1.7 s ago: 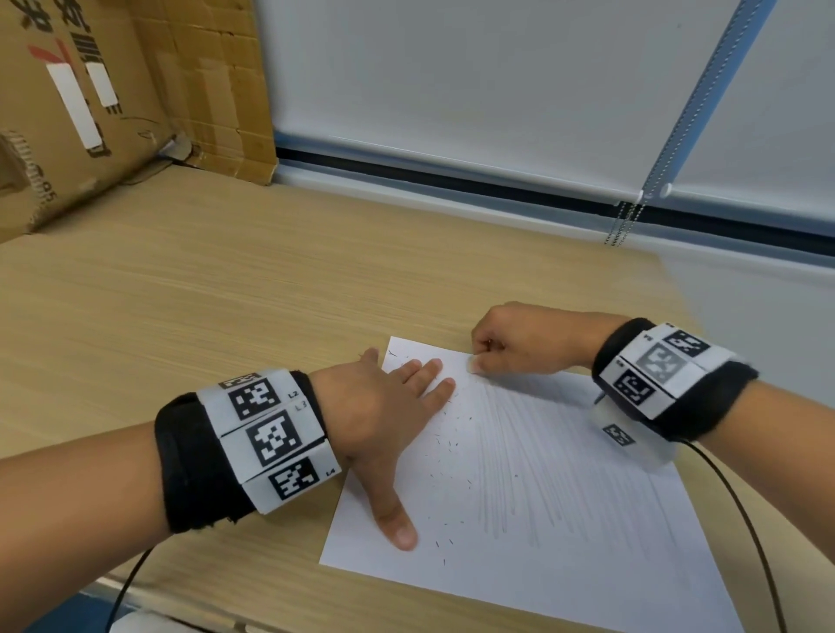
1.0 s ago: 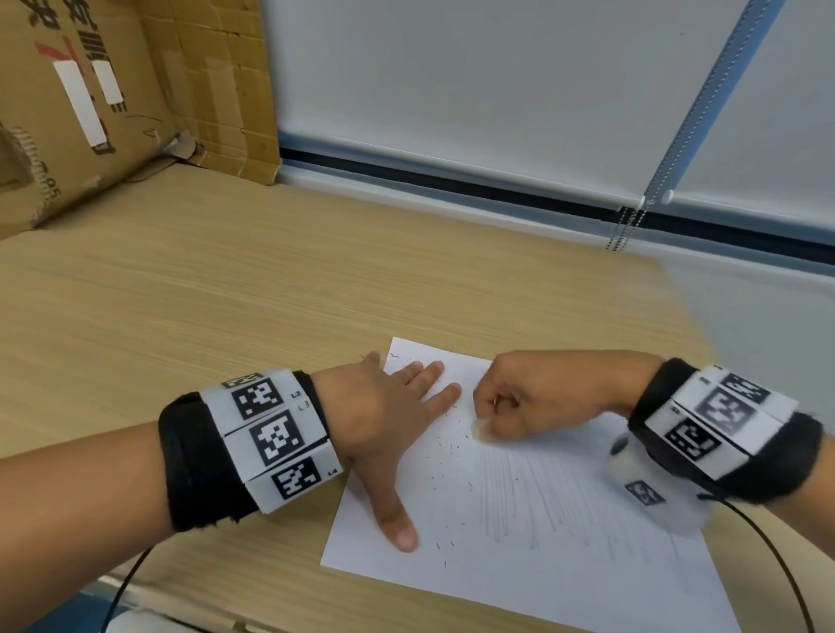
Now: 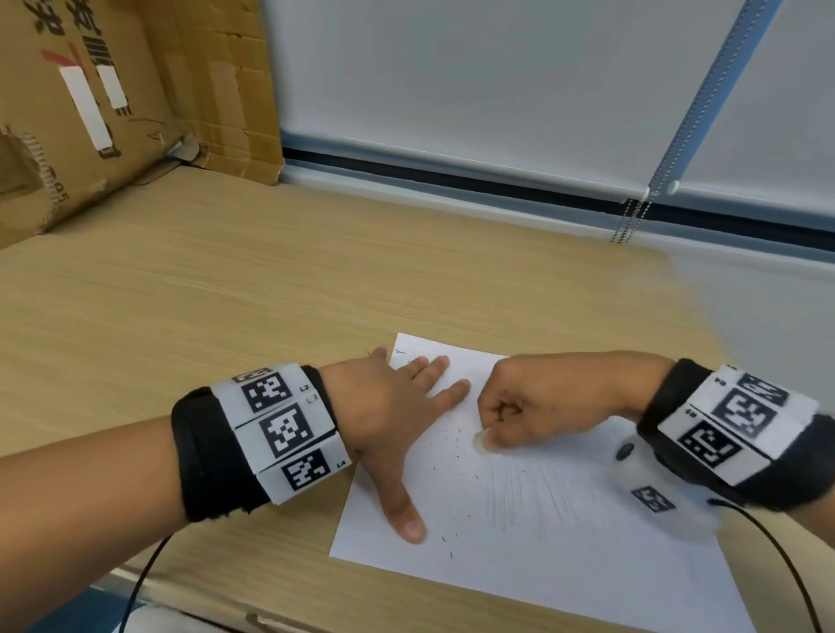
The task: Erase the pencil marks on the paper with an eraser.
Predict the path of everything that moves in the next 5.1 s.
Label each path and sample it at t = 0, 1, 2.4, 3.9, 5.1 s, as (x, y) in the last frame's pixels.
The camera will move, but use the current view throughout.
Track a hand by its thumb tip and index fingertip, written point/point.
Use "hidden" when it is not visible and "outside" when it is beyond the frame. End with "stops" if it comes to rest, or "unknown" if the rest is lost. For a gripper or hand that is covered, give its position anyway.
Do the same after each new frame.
small white eraser: (481, 441) (485, 453) (493, 450) (640, 593) (647, 598)
left hand: (411, 533)/(470, 373) (411, 536)/(484, 383) (409, 538)/(480, 385) outside/(567, 565) (516, 471)/(509, 389)
right hand: (476, 436)/(518, 434) (479, 455)/(522, 457) (488, 449)/(529, 451) (615, 597)/(641, 620) (606, 599)/(635, 617)

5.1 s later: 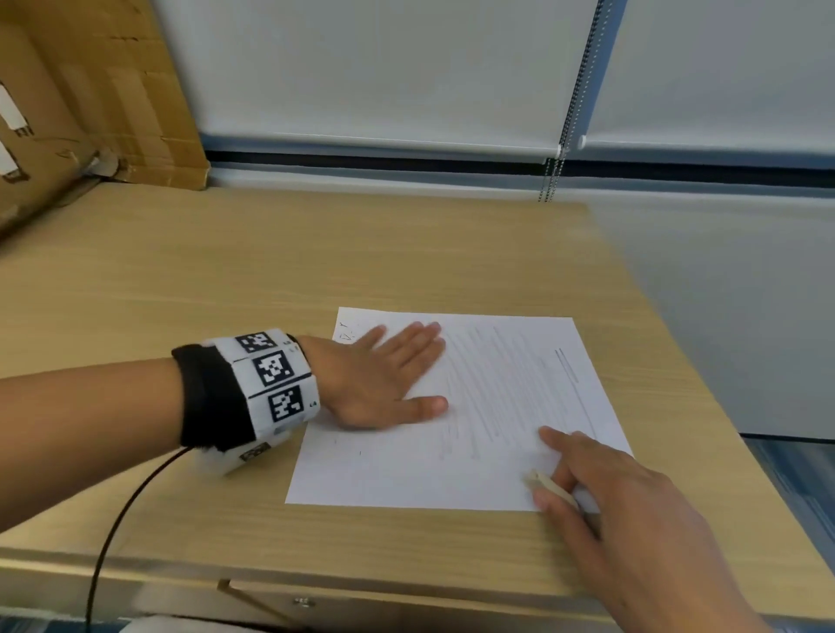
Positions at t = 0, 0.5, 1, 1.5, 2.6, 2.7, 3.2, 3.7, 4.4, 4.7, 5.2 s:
small white eraser: (553, 488) (553, 489) (552, 487) (549, 454) (435, 320) (436, 318) (437, 340) (441, 339) (445, 350) (445, 332) (442, 334)
left hand: (445, 410)/(441, 344) (402, 468)/(406, 376) (362, 445)/(365, 362) (403, 422)/(409, 320) (397, 428)/(415, 314) stops
right hand: (523, 497)/(543, 504) (522, 524)/(550, 499) (529, 540)/(535, 491) (529, 451)/(553, 460) (427, 323)/(452, 326) (431, 318)/(453, 323) (424, 344)/(447, 345) (431, 345)/(455, 348) (435, 354)/(459, 354) (436, 334)/(457, 336) (434, 332)/(453, 331)

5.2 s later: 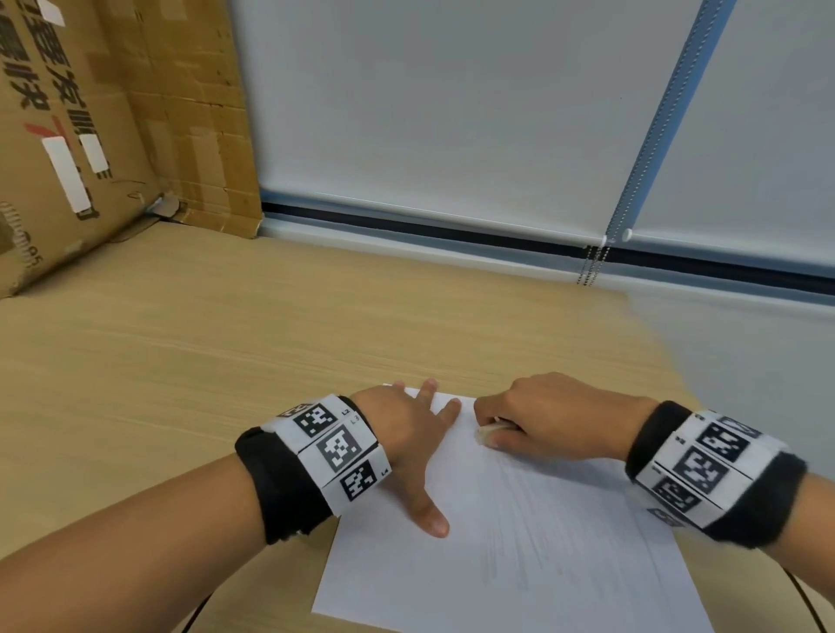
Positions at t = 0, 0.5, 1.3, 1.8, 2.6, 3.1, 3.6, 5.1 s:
small white eraser: (489, 431) (487, 436) (499, 467) (493, 505) (493, 520) (482, 519) (498, 554) (505, 519)
right hand: (481, 429)/(501, 428) (477, 438)/(493, 439) (485, 471)/(503, 469) (482, 511)/(498, 500) (475, 538)/(494, 526) (463, 535)/(484, 527) (480, 565)/(500, 554) (491, 532)/(513, 520)

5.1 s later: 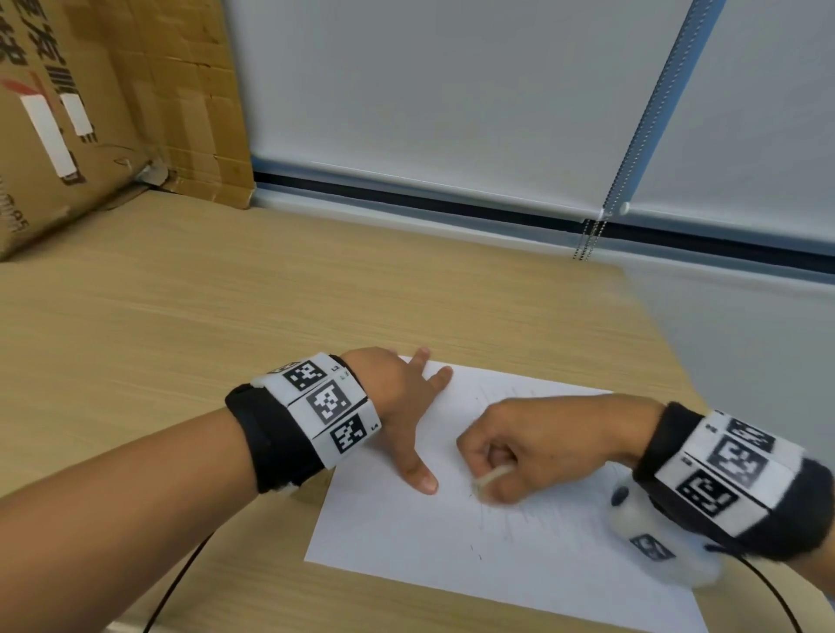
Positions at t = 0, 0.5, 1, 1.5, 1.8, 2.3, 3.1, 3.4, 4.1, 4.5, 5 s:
small white eraser: (492, 476) (489, 475) (492, 478) (492, 450) (501, 482) (496, 442) (492, 391) (496, 394) (490, 384) (490, 388) (490, 413)
left hand: (423, 491)/(448, 365) (423, 492)/(448, 365) (424, 493)/(447, 364) (424, 491)/(447, 364) (424, 493)/(447, 364) (424, 493)/(447, 365) (421, 494)/(448, 367) (420, 495)/(455, 366) (419, 492)/(463, 369) (417, 494)/(468, 370) (417, 493)/(469, 374)
right hand: (478, 488)/(500, 477) (478, 495)/(491, 489) (480, 501)/(506, 502) (482, 475)/(499, 474) (498, 504)/(513, 504) (489, 463)/(500, 464) (479, 407)/(491, 407) (481, 406)/(497, 410) (494, 380)/(502, 395) (495, 390)/(504, 406) (487, 421)/(502, 432)

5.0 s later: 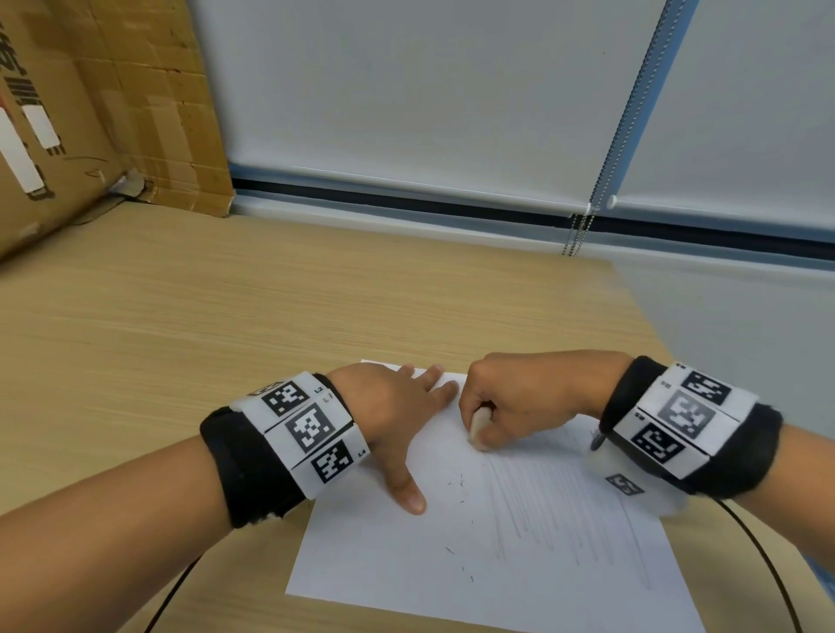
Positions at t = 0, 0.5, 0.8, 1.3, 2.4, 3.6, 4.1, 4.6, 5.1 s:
small white eraser: (479, 423) (481, 414) (485, 417) (498, 477) (502, 531) (614, 517) (619, 523) (615, 517) (612, 517)
left hand: (406, 510)/(458, 381) (404, 511)/(469, 390) (405, 509)/(468, 387) (405, 509)/(464, 388) (404, 508)/(459, 382) outside/(547, 572) outside/(522, 515) (514, 512)/(507, 418) (472, 468)/(452, 384)
right hand: (477, 431)/(492, 442) (482, 422)/(505, 433) (484, 430)/(514, 432) (495, 491)/(522, 488) (503, 541)/(520, 537) (593, 535)/(618, 537) (597, 538)/(628, 538) (583, 529)/(588, 505) (587, 532)/(606, 523)

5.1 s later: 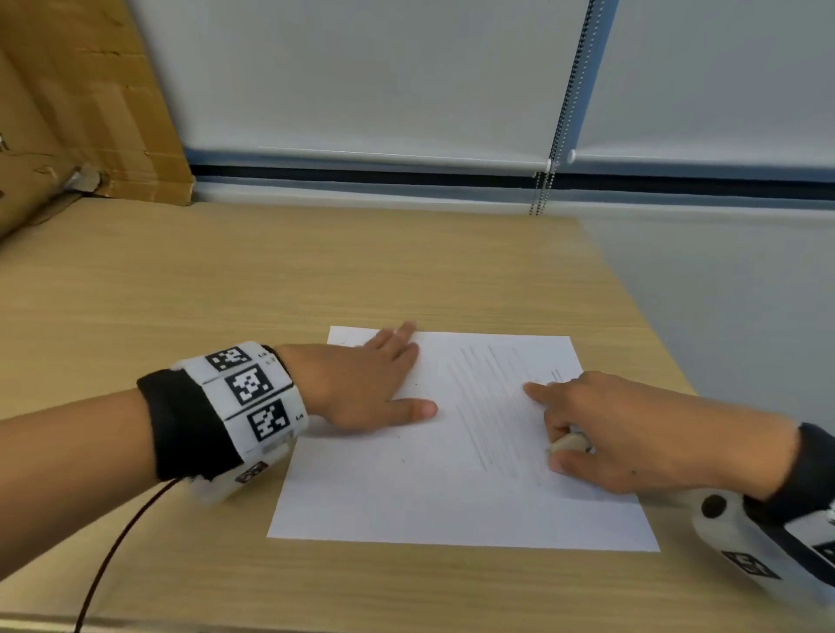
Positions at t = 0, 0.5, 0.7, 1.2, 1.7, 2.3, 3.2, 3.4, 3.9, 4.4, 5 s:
small white eraser: (569, 444) (438, 344) (428, 335) (451, 364) (437, 335) (447, 363) (457, 401) (472, 430) (467, 412) (448, 343) (461, 393)
left hand: (438, 413)/(419, 342) (426, 428)/(417, 329) (423, 439)/(421, 325) (421, 446)/(416, 329) (421, 444)/(414, 328) (420, 447)/(438, 344) (419, 448)/(438, 342) (419, 450)/(440, 340) (419, 449)/(439, 341) (418, 449)/(439, 339) (416, 450)/(435, 347)
right hand: (546, 458)/(566, 450) (431, 351)/(437, 353) (423, 341)/(426, 344) (453, 369)/(455, 378) (440, 337)/(443, 344) (453, 366)/(454, 375) (457, 405)/(461, 414) (475, 424)/(476, 443) (468, 416)/(465, 430) (449, 349)/(449, 354) (467, 402)/(469, 400)

